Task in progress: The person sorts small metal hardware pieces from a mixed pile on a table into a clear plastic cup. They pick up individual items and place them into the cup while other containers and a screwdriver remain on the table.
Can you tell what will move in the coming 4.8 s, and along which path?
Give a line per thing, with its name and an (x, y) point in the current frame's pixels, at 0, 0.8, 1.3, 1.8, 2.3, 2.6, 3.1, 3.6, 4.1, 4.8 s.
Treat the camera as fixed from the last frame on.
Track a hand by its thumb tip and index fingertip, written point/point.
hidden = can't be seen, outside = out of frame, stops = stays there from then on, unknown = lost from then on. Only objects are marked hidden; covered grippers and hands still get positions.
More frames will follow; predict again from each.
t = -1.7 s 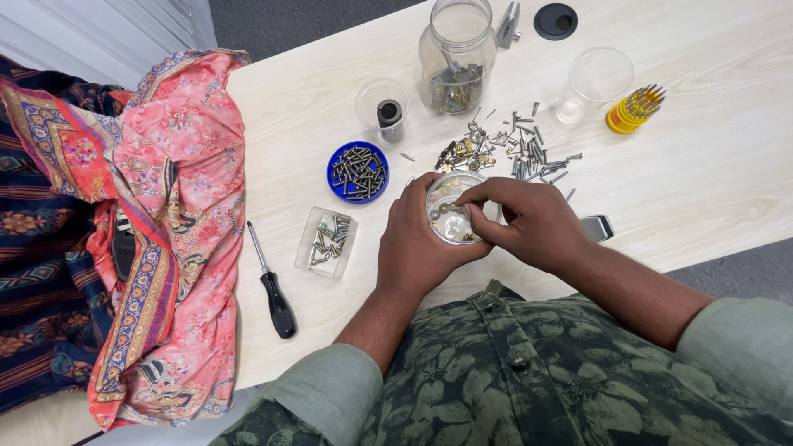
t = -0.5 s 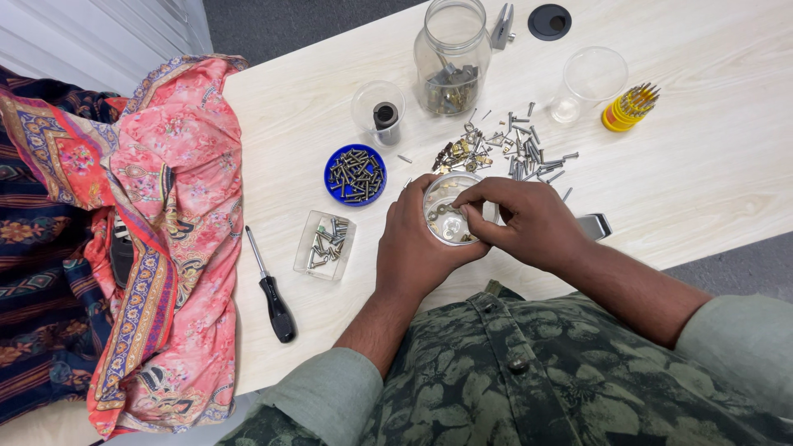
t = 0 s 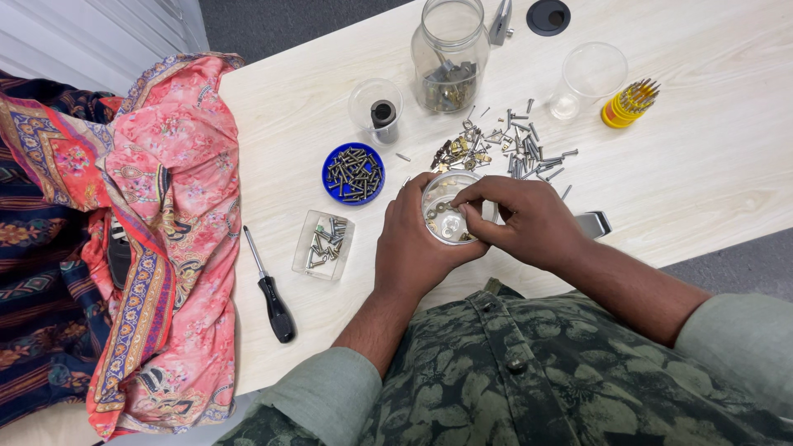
small brass nut: hidden hidden hidden hidden (504, 155) (507, 136) (468, 195) (458, 206) stops
right hand: (465, 217)/(461, 201) (501, 186)/(507, 157) (524, 186)/(531, 157) (497, 157)/(505, 150) (505, 158)/(512, 156) (508, 149)/(504, 132) (468, 205)/(467, 191) (464, 213)/(463, 201) (461, 214)/(466, 202) (462, 205)/(459, 190)

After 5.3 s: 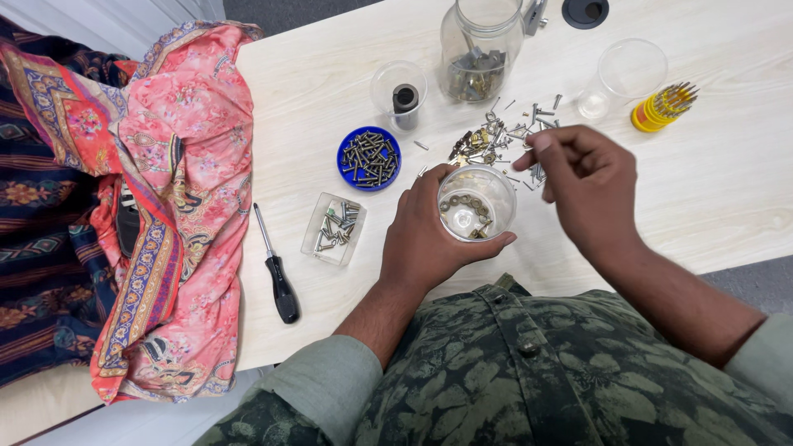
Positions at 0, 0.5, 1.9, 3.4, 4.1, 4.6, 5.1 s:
clear plastic cup with nuts and washers: (475, 206) (472, 205) (471, 199) (469, 190) (457, 212) (453, 216) (460, 206)
left hand: (512, 243)/(448, 169) (506, 243)/(446, 169) (507, 239)/(444, 167) (507, 223)/(442, 159) (494, 247)/(426, 180) (488, 253)/(423, 185) (499, 240)/(430, 172)
right hand: (536, 145)/(526, 150) (477, 160)/(483, 154) (479, 176)/(479, 163) (519, 170)/(511, 161) (491, 184)/(493, 175) (460, 185)/(462, 175) (511, 154)/(515, 149)

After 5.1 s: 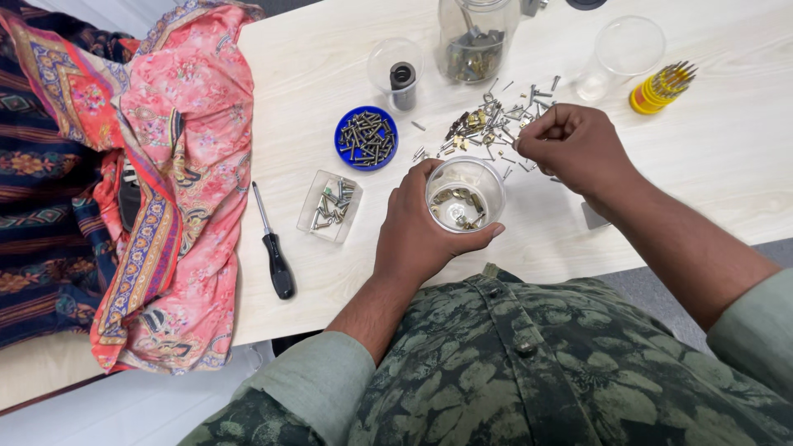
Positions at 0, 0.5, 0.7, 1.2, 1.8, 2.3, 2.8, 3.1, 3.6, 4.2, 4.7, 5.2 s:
metal hex nut: (517, 142) (456, 179) (457, 179) (463, 187) (464, 187) (469, 183) (466, 185) (465, 183) (467, 175) hidden hidden hidden
right hand: (519, 144)/(523, 139) (470, 195)/(468, 181) (472, 196)/(471, 181) (478, 199)/(473, 183) (476, 197)/(468, 172) (480, 199)/(462, 170) (471, 200)/(466, 175) (465, 200)/(466, 174) (480, 186)/(476, 168) (531, 128)/(526, 118) (485, 124)/(482, 104) (494, 113)/(505, 107)

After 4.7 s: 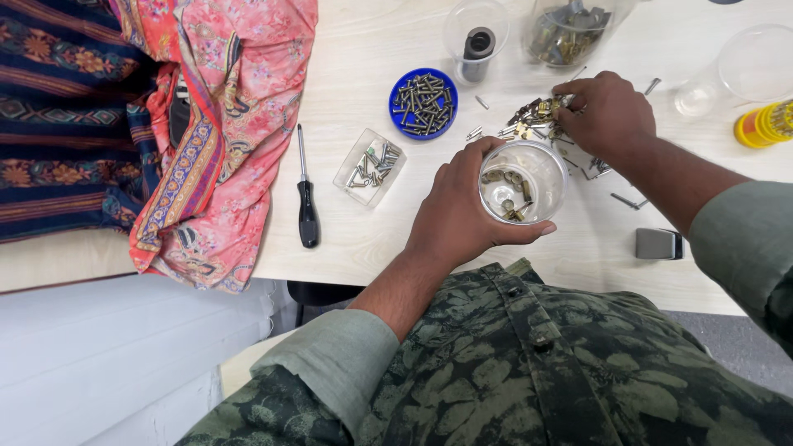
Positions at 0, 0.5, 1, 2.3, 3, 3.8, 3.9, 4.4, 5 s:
small metal washer: (556, 102) (568, 99) (544, 162) hidden hidden hidden hidden hidden hidden
large brass hex nut: hidden hidden hidden hidden hidden (609, 94) (612, 95) (610, 99) (533, 177)
left hand: (551, 236)/(497, 147) (551, 226)/(491, 138) (562, 223)/(498, 136) (549, 232)/(493, 145) (552, 233)/(491, 143) (559, 234)/(499, 141) stops
right hand: (557, 117)/(559, 96) (573, 106)/(586, 103) (557, 167)/(556, 153) (543, 124)/(546, 108) (555, 120)/(561, 114) (628, 87)/(604, 97) (632, 90)/(606, 90) (635, 94)/(596, 88) (535, 190)/(529, 169)

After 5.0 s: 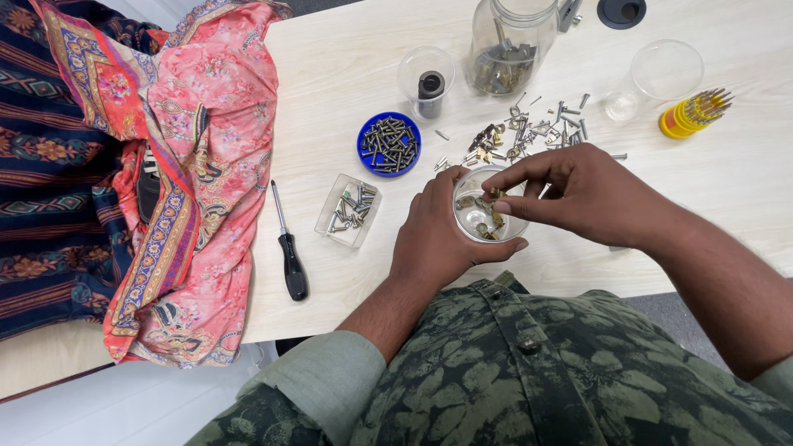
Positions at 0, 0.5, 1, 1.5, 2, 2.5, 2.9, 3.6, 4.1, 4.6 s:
clear plastic cup with nuts and washers: (489, 207) (490, 208) (491, 208) (493, 212) (492, 206) (485, 203) (478, 203) (417, 198) (402, 195) (424, 218)
yellow brass nut: hidden hidden hidden (519, 137) (568, 182) (496, 200) (488, 200) hidden hidden hidden
left hand: (528, 250)/(458, 170) (527, 250)/(460, 170) (523, 252)/(458, 171) (523, 257)/(463, 173) (525, 250)/(462, 171) (523, 243)/(456, 170) (512, 243)/(446, 172) (457, 230)/(384, 178) (439, 224)/(372, 179) (462, 249)/(397, 196)
right hand: (495, 209)/(488, 190) (514, 170)/(502, 164) (506, 152)/(505, 127) (523, 142)/(527, 130) (561, 196)/(562, 182) (497, 210)/(493, 194) (492, 217)/(481, 194) (431, 162)/(439, 148) (411, 155)/(414, 152) (451, 167)/(452, 173)

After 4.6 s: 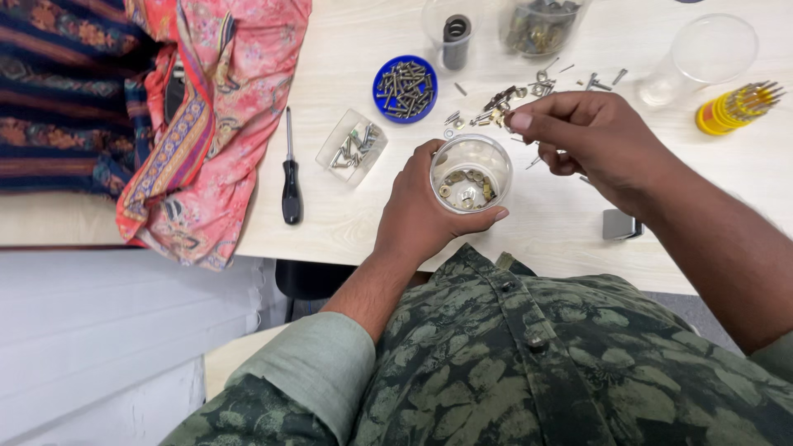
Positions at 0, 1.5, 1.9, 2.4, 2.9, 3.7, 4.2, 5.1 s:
clear plastic cup with nuts and washers: (470, 176) (535, 182) (557, 176) (557, 163) (570, 166) (553, 154) (551, 147) (558, 152)
thin gray metal washer: hidden (560, 130) (615, 115) hidden hidden hidden hidden hidden
flat silver washer: hidden hidden hidden hidden (499, 127) (478, 126) (498, 130) (557, 141)
left hand: (506, 218)/(443, 145) (566, 238)/(504, 138) (588, 231)/(527, 130) (592, 217)/(524, 122) (484, 184)/(476, 125) (480, 139)/(474, 121) (476, 138)/(468, 137) (556, 141)/(551, 129)
right hand: (520, 123)/(515, 130) (560, 136)/(566, 130) (627, 123)/(625, 113) (606, 150)/(629, 98) (552, 211)/(600, 95) (534, 208)/(577, 90) (529, 202)/(579, 88) (535, 199)/(584, 90)

